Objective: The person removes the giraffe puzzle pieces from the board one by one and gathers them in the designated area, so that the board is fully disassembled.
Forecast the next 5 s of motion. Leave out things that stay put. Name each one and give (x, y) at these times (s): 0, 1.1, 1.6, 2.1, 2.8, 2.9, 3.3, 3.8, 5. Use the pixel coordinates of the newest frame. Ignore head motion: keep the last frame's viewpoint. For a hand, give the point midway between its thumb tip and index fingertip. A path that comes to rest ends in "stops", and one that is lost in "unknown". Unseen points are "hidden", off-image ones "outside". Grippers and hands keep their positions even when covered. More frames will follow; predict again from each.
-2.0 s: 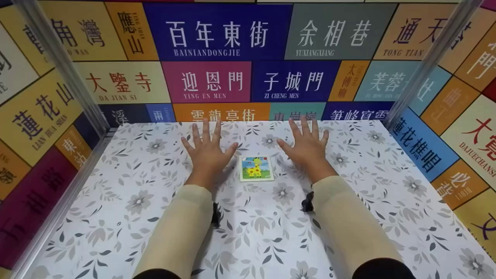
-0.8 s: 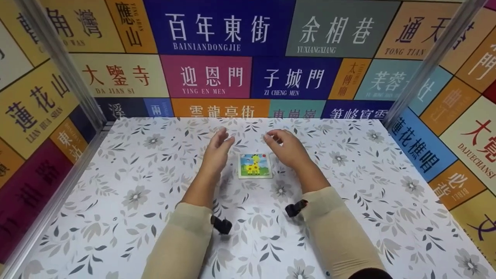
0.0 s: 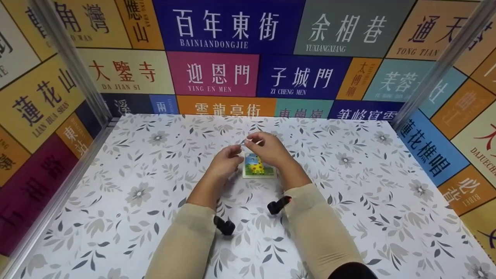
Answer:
light blue sky corner puzzle piece: (250, 157) (251, 160) (251, 160) (251, 160) (251, 159) (251, 159) (250, 158) (251, 158) (280, 150)
left hand: (247, 148) (251, 164) stops
right hand: (252, 137) (255, 157) (254, 158) (255, 157) (255, 157) (255, 156) (254, 155) (256, 155) (286, 144)

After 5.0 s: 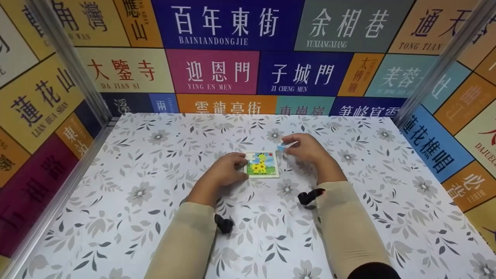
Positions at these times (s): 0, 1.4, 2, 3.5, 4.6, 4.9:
giraffe head puzzle piece: (261, 157) (261, 157) hidden (260, 158) (263, 151) (277, 142)
right hand: (288, 142) (287, 144) (264, 146) (260, 156) (267, 147) (282, 139)

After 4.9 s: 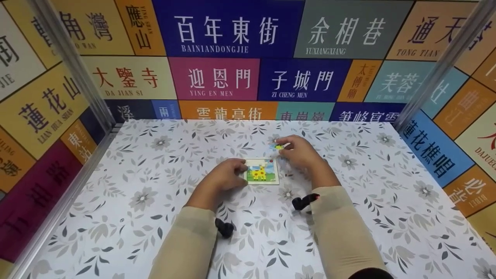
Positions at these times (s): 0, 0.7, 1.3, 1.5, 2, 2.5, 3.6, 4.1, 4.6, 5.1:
giraffe head puzzle piece: (277, 147) (298, 154) (299, 156) (299, 157) hidden hidden (300, 157) stops
right hand: (283, 144) (304, 149) (305, 152) (305, 151) (295, 147) (276, 148) (271, 163) (271, 165) (271, 160) (273, 159)

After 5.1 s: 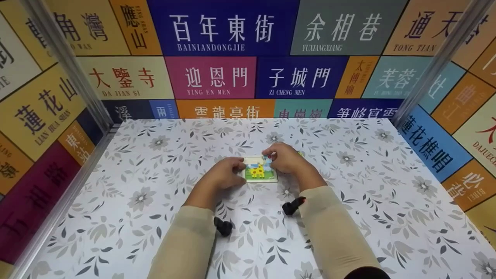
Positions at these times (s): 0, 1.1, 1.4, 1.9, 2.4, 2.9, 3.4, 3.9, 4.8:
blue corner puzzle piece with red mark: (268, 159) (307, 151) (310, 154) stops
right hand: (271, 157) (312, 144) (316, 147) (316, 148) (308, 141) (268, 151) (254, 151) (255, 163) (256, 165)

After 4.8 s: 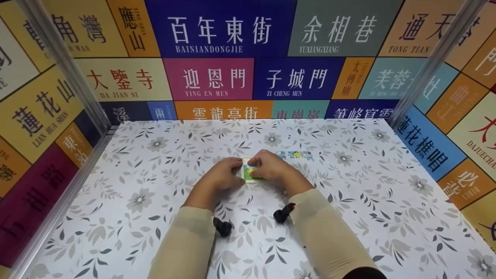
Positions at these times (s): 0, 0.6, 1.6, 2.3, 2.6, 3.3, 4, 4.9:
blue, green and yellow edge puzzle piece: (250, 167) (250, 166) (257, 160) (283, 156) (282, 161) (283, 165) hidden hidden
right hand: (254, 166) (254, 166) (263, 155) (290, 151) (289, 158) (290, 159) (272, 156) (263, 165)

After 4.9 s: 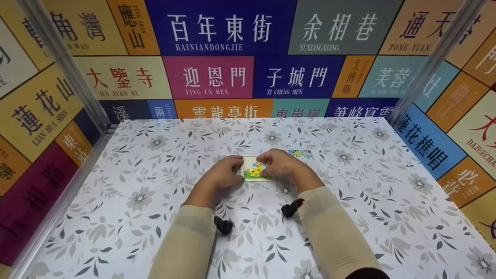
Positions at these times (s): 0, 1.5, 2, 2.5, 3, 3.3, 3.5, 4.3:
yellow giraffe body puzzle piece: (258, 167) (259, 165) (260, 163) (284, 157) (295, 161) (296, 162) (296, 163) hidden
right hand: (263, 163) (264, 162) (265, 159) (290, 151) (303, 155) (304, 157) (304, 157) (295, 155)

